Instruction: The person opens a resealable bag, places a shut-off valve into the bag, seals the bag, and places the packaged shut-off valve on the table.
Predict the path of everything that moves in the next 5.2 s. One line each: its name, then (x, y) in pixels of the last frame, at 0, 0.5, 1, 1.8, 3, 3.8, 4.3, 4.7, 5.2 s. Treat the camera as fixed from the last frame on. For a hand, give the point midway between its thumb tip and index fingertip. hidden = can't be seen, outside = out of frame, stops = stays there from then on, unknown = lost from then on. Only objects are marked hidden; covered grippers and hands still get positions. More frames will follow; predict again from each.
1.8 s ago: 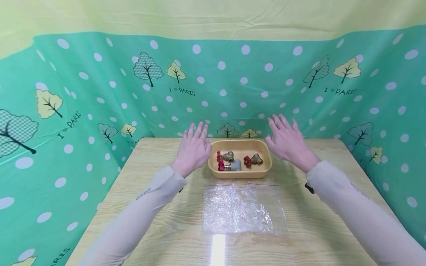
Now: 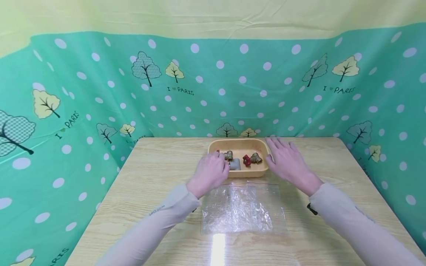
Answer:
left hand: (222, 164) (230, 175) (236, 185) (243, 199) (246, 203) (248, 204) (249, 205) (251, 207) (250, 203)
right hand: (266, 145) (268, 155) (267, 164) (267, 182) (262, 185) (264, 186) (265, 186) (267, 188) (270, 187)

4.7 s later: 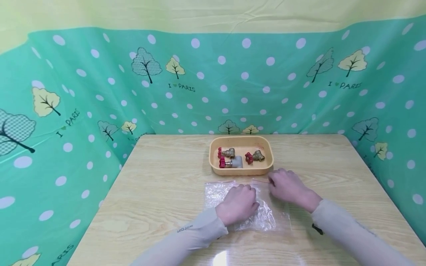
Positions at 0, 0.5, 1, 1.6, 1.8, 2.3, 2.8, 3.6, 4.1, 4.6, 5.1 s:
clear resealable plastic bag: (270, 206) (271, 206) (271, 202) (263, 193) (259, 188) (253, 186) (250, 186) (247, 190) stops
left hand: (253, 205) (252, 201) (255, 186) (256, 181) (257, 177) (256, 175) (255, 174) (252, 172) (249, 173) (247, 176) (246, 176)
right hand: (269, 186) (272, 185) (271, 181) (266, 176) (262, 174) (252, 175) (249, 171) (258, 178) (254, 180) (252, 185) (251, 175)

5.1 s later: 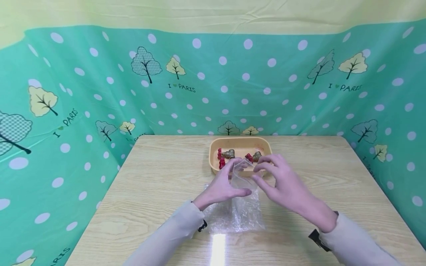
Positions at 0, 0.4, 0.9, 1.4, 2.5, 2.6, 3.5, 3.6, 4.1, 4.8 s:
right hand: (252, 177) (256, 173) (257, 181) (256, 181) (262, 148) (262, 144) (258, 151) (258, 153) (257, 157) (259, 160)

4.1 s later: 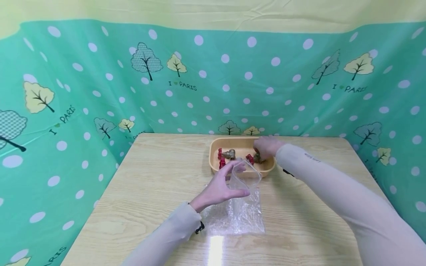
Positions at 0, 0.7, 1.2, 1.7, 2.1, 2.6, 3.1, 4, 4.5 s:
brass shut-off valve with red handwheel: (255, 158) (258, 162) (259, 161) (251, 156) (251, 158) (252, 157) (256, 147) (261, 144) (259, 151)
right hand: (259, 158) (260, 161) (259, 161) (247, 157) (250, 160) (252, 159) (259, 147) (269, 142) (268, 147)

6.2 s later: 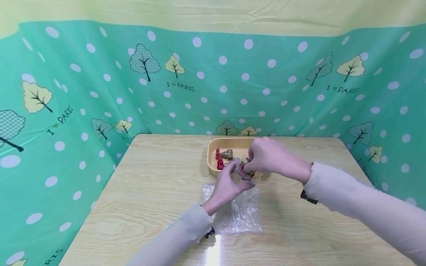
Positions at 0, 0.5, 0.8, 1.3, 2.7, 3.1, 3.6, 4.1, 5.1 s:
clear resealable plastic bag: (244, 195) (245, 196) (246, 196) (246, 197) (247, 202) (248, 203) (248, 205) stops
brass shut-off valve with red handwheel: (247, 168) (244, 173) (245, 174) (244, 175) (243, 180) (242, 183) (242, 188) stops
left hand: (248, 175) (249, 177) (249, 176) (249, 176) (241, 186) (244, 185) (246, 186) stops
right hand: (252, 168) (249, 175) (249, 175) (251, 176) (248, 176) (246, 178) (244, 181) (244, 184) (244, 186)

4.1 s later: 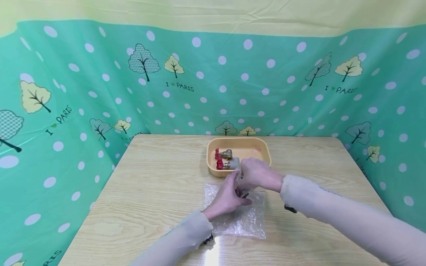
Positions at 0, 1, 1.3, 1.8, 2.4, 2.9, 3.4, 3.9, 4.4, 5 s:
left hand: (245, 186) (247, 187) (245, 187) (247, 183) (243, 184) (236, 193) (239, 192) (237, 195) (237, 191) (231, 185)
right hand: (243, 184) (244, 185) (243, 186) (240, 180) (249, 192) (252, 190) (254, 184) (257, 183) (254, 174) (256, 178)

